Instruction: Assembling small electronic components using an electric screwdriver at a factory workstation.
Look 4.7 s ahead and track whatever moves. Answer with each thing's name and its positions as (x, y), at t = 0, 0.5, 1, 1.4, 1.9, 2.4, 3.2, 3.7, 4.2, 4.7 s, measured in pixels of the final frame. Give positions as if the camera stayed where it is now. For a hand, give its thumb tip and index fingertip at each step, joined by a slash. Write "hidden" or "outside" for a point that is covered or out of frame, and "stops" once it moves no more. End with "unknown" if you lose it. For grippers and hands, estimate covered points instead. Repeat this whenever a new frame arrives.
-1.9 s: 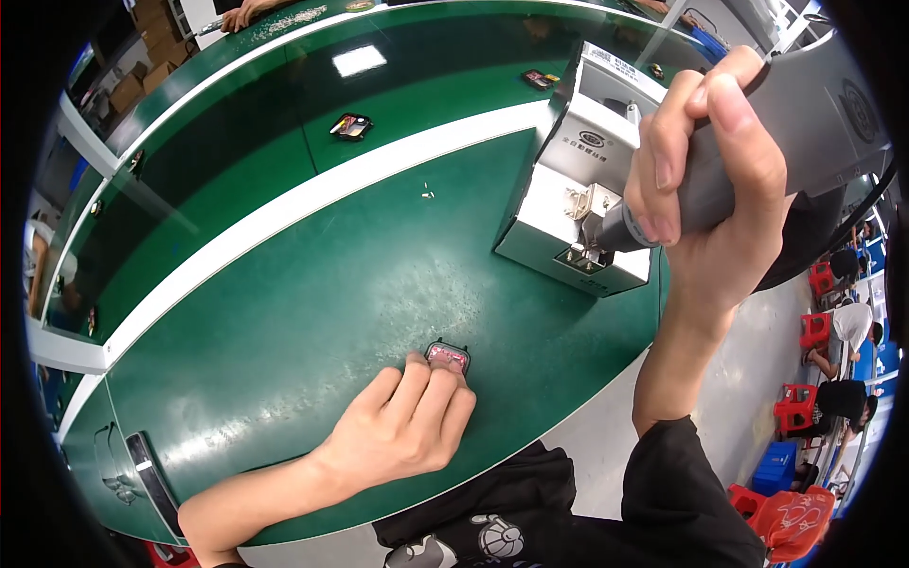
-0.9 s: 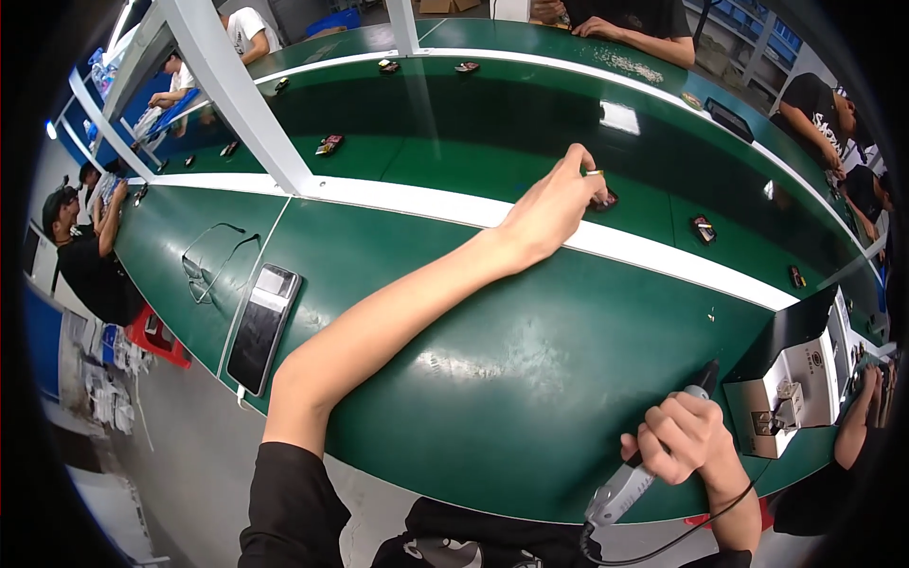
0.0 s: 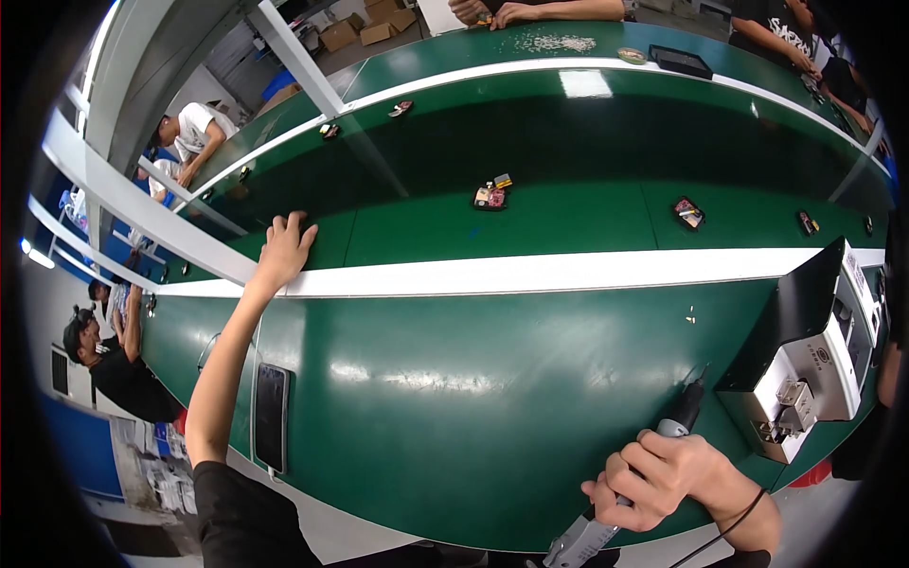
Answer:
gray electric screwdriver: (635, 480) (628, 492) (716, 531) (774, 469) (748, 451) (748, 454) (729, 445) (720, 443) hidden (858, 425)
black watch case with red circuit board: (301, 217) (322, 234) (607, 425) (618, 435) (608, 427) (608, 426) (609, 424) (615, 422) (634, 432) (658, 430)
left hand: (310, 231)/(300, 214) (324, 247)/(320, 214) (573, 442)/(602, 413) (585, 442)/(601, 431) (578, 439)/(596, 433) (578, 442)/(592, 434) (576, 447)/(602, 430) (578, 449)/(588, 441) (587, 450)/(611, 435) (602, 440)/(636, 432)
right hand: (597, 474)/(618, 481) (590, 487)/(615, 491) outside/(710, 551) unknown

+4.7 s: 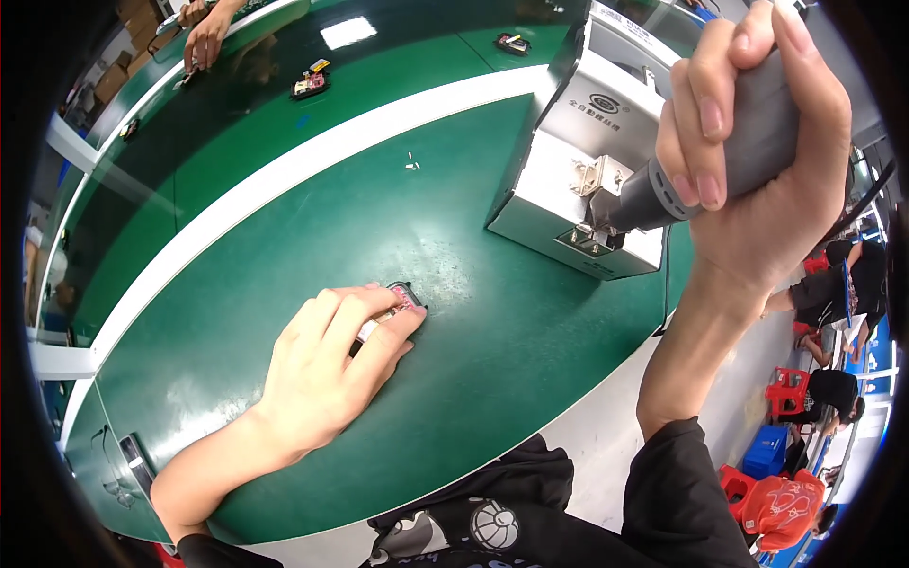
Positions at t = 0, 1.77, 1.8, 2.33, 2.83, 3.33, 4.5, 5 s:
gray electric screwdriver: (731, 142) (421, 387) (422, 385) (446, 393) (452, 367) (446, 364) (449, 371) (439, 375)
black watch case with red circuit board: (403, 300) (252, 119) stops
left hand: (391, 344)/(414, 317) (231, 182)/(241, 165) (230, 183)/(240, 167) (238, 198)/(252, 170) (239, 204)/(252, 173) (242, 200)/(253, 172) (231, 192)/(237, 174) (226, 190)/(237, 170)
right hand: (813, 53)/(742, 47) (387, 404)/(393, 404) (391, 411)/(393, 406) (405, 425)/(411, 417) (425, 397)/(413, 400) (419, 380)/(403, 394) (421, 398)/(409, 400) (406, 397)/(405, 396)

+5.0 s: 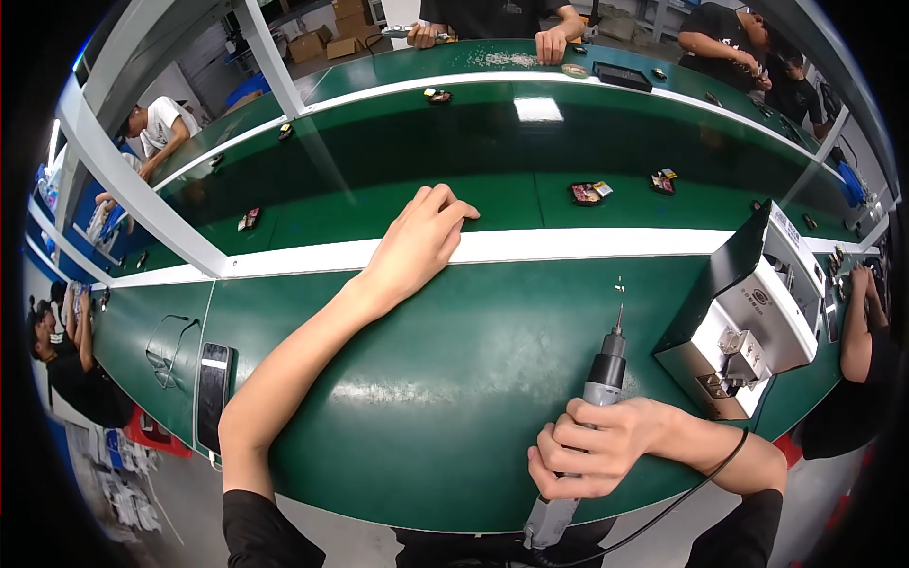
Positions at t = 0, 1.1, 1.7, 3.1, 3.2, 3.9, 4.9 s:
gray electric screwdriver: (582, 444) (574, 450) (574, 447) (583, 452) (583, 452) (587, 451) (627, 469)
black watch case with red circuit board: (250, 219) (250, 219) (250, 219) (250, 219) (250, 219) hidden (553, 395)
left hand: (456, 225)/(472, 214) (444, 229)/(464, 222) (444, 230)/(463, 221) (452, 230)/(476, 221) (452, 230)/(473, 222) (324, 205)/(314, 187) (504, 433)/(546, 398)
right hand: (548, 452)/(549, 450) (540, 459)/(537, 454) (542, 464)/(538, 454) (554, 460)/(551, 453) (555, 461)/(550, 453) (555, 449)/(555, 451) (581, 484)/(596, 484)

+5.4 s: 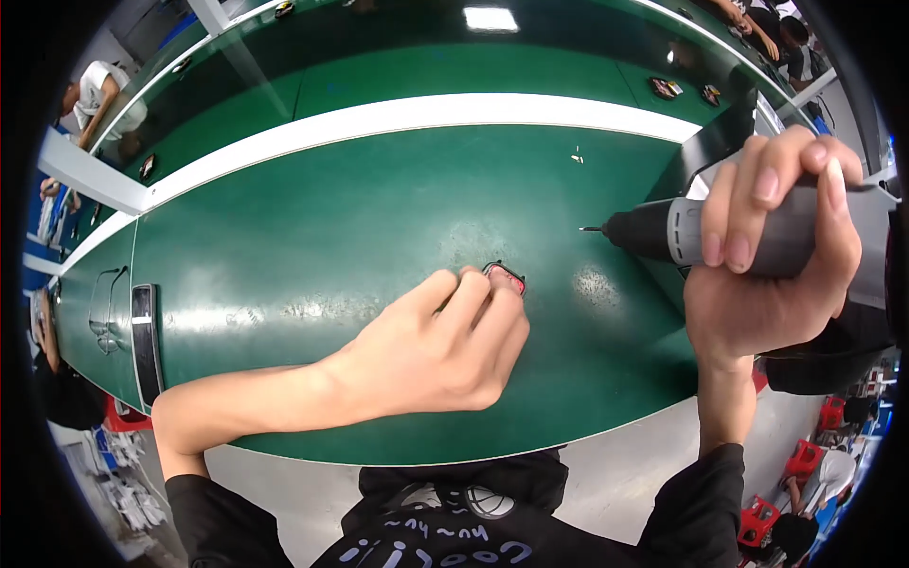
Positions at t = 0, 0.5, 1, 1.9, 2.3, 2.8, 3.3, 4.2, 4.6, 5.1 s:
gray electric screwdriver: (760, 234) (697, 244) (685, 224) (684, 233) (686, 229) (669, 235) (698, 253) (668, 196) (687, 201) (864, 258)
black watch case with red circuit board: (504, 281) (503, 291) (503, 294) (500, 301) (503, 302) (500, 301) (500, 302) (428, 48) stops
black watch case with red circuit board: (148, 165) (148, 165) (148, 165) (148, 165) (148, 165) (148, 165) (148, 165) (148, 165) (187, 133) (250, 94)
left hand: (475, 307)/(487, 298) (485, 318)/(485, 306) (475, 327)/(490, 304) (479, 330)/(482, 314) (479, 325)/(487, 316) (477, 329)/(485, 315) (464, 342)/(482, 315) (353, 85)/(346, 40) (231, 117)/(227, 100) (249, 103)/(258, 77)
right hand: (844, 197)/(800, 152) (791, 177)/(736, 139) (776, 120)/(684, 80) (747, 190)/(673, 171) (737, 187)/(671, 178) (689, 216)/(659, 207) (752, 219)/(708, 204) (648, 141)/(641, 163) (656, 153)/(659, 168) unknown

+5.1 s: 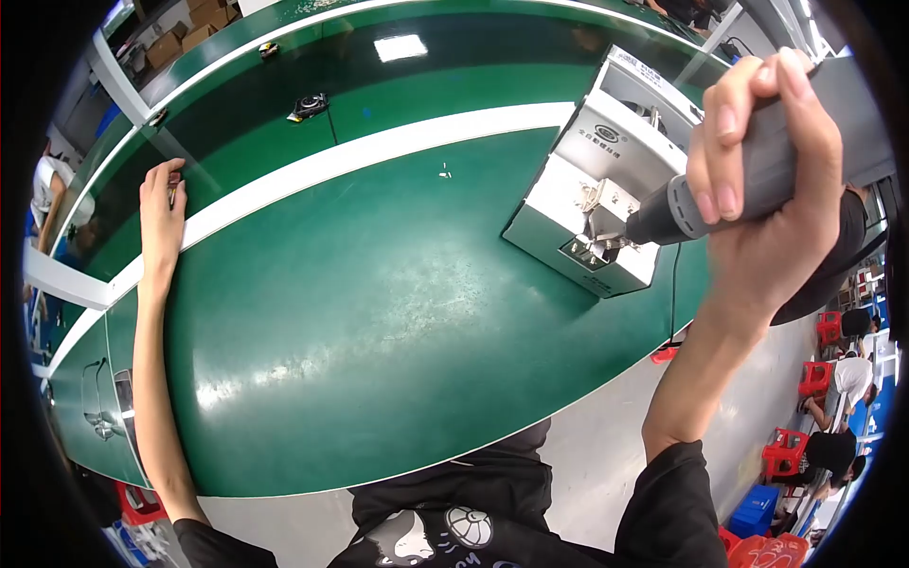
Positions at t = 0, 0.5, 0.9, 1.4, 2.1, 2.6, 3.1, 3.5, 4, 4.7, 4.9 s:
gray electric screwdriver: (760, 168) (730, 165) (730, 168) (720, 163) (610, 235) (572, 297) (574, 300) (550, 300) (564, 288) (558, 340) (545, 343)
black watch case with red circuit board: (175, 182) (428, 335) (432, 347) (433, 346) (437, 350) (438, 350) (435, 348) (437, 349) (445, 350) (452, 346) (455, 346)
left hand: (178, 188)/(181, 163) (410, 370)/(427, 344) (393, 380)/(411, 357) (405, 368)/(415, 360) (413, 365)/(418, 362) (406, 371)/(418, 364) (407, 374)/(418, 362) (407, 377)/(419, 364) (406, 383)/(421, 368) stops
right hand: (813, 98)/(758, 86) (773, 82)/(720, 82) (776, 82)/(732, 89) (760, 75)/(717, 81) (719, 159)/(637, 163) (715, 213)/(608, 207) (683, 252)/(601, 248) (636, 249)/(571, 250) (603, 215)/(553, 234) (612, 294)/(582, 297) (591, 301)/(567, 301)

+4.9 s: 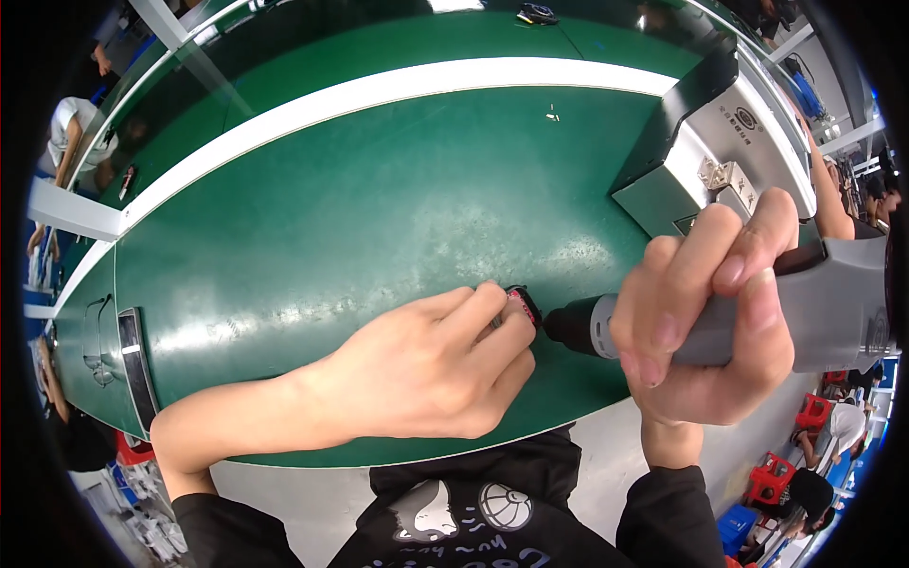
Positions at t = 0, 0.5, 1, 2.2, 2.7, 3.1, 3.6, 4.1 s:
gray electric screwdriver: (717, 319) (756, 302) (739, 264) (838, 182) (751, 311) (644, 266) (607, 263) (613, 274)
black watch case with red circuit board: (521, 308) (526, 301) (336, 56) stops
black watch case with red circuit board: (128, 180) (128, 180) (128, 180) (423, 349) (441, 338) (431, 333) (429, 345) (434, 341)
left hand: (479, 345)/(492, 338) (472, 344)/(483, 335) (203, 77)/(190, 50) (415, 375)/(413, 345) (412, 359)/(443, 331) (419, 360)/(442, 332) (433, 361)/(435, 356) (438, 361)/(436, 357)
right hand: (781, 279)/(742, 275) (750, 247)/(733, 246) (726, 206)/(707, 212) unknown

